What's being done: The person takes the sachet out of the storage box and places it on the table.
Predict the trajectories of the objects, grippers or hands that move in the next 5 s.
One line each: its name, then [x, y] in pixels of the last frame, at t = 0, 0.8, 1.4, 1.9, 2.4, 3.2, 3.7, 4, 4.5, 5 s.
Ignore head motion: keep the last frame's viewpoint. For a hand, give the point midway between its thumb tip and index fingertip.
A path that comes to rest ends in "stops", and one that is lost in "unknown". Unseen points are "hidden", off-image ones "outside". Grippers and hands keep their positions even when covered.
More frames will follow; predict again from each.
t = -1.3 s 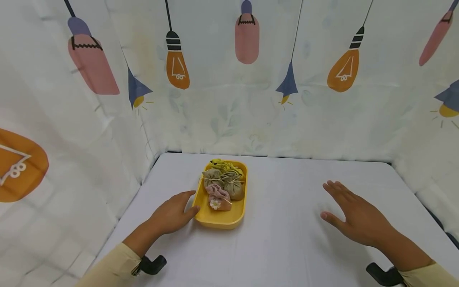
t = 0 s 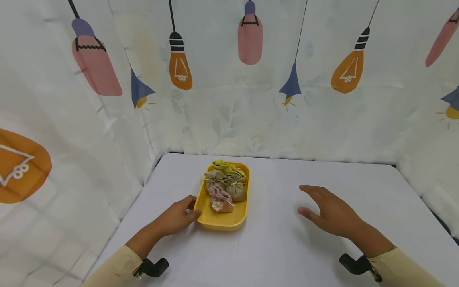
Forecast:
right hand: [294, 201] [278, 200] [269, 199] [262, 198] [255, 200] [241, 200] [235, 202] [231, 202] [224, 202] [220, 202]

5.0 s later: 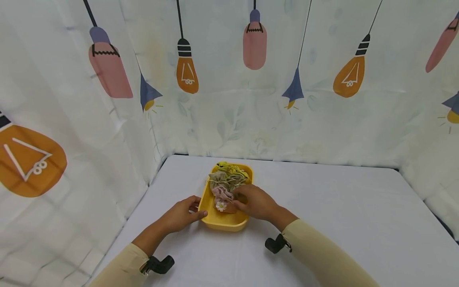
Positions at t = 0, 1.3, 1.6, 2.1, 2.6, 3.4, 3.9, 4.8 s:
pink sachet with white flower: [224, 201] [231, 205] [234, 200] [239, 189] [255, 189] [281, 188] [293, 188] [317, 188]
right hand: [224, 202] [225, 195] [230, 191] [237, 181] [251, 179] [279, 179] [293, 178] [319, 177]

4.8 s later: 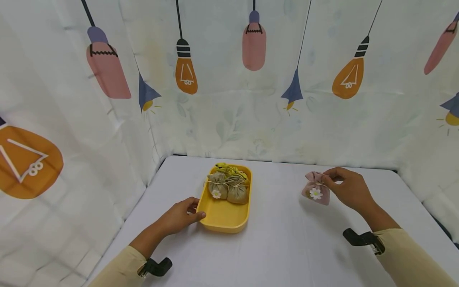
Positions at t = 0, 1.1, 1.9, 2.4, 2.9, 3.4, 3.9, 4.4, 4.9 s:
pink sachet with white flower: [316, 190] [326, 196] [333, 197] stops
right hand: [318, 178] [327, 183] [303, 178] [291, 179] [281, 181] [270, 181] [261, 182] [254, 183] [248, 185]

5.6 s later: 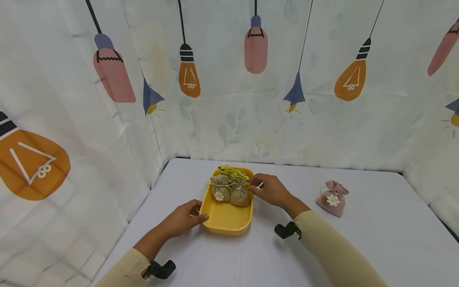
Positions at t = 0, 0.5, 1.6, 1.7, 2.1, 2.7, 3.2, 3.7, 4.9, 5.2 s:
olive green sachet: [240, 193] [240, 193] [241, 194] [241, 193] [242, 185] [258, 180] [274, 178] [285, 178] [305, 184] [307, 187]
right hand: [242, 188] [238, 187] [236, 187] [237, 185] [241, 176] [256, 170] [273, 167] [285, 167] [307, 174] [308, 176]

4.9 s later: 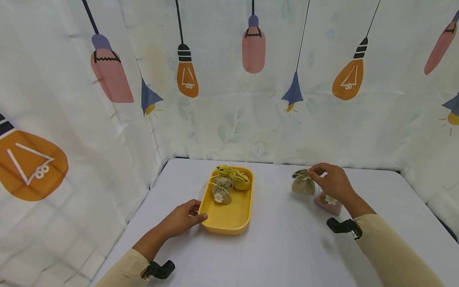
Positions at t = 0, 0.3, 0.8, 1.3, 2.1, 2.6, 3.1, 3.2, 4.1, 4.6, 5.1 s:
right hand: [305, 174] [306, 175] [306, 171] [292, 171] [270, 178] [259, 180] [252, 181] [250, 181] [240, 184] [234, 185] [230, 186]

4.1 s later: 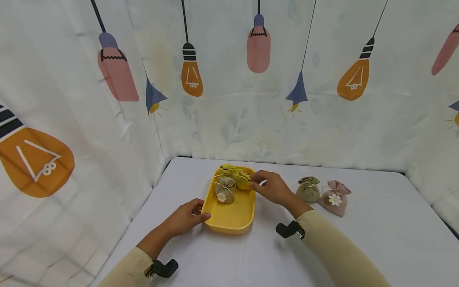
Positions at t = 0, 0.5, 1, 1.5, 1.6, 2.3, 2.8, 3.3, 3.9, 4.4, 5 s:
beige sachet with white flower: [225, 191] [225, 191] [225, 191] [225, 191] [225, 191] [225, 191] [224, 192] [231, 194] [242, 188] [247, 184] [260, 180]
right hand: [243, 183] [237, 185] [234, 185] [230, 187] [229, 188] [226, 186] [225, 187] [227, 185] [238, 177] [242, 170] [256, 166]

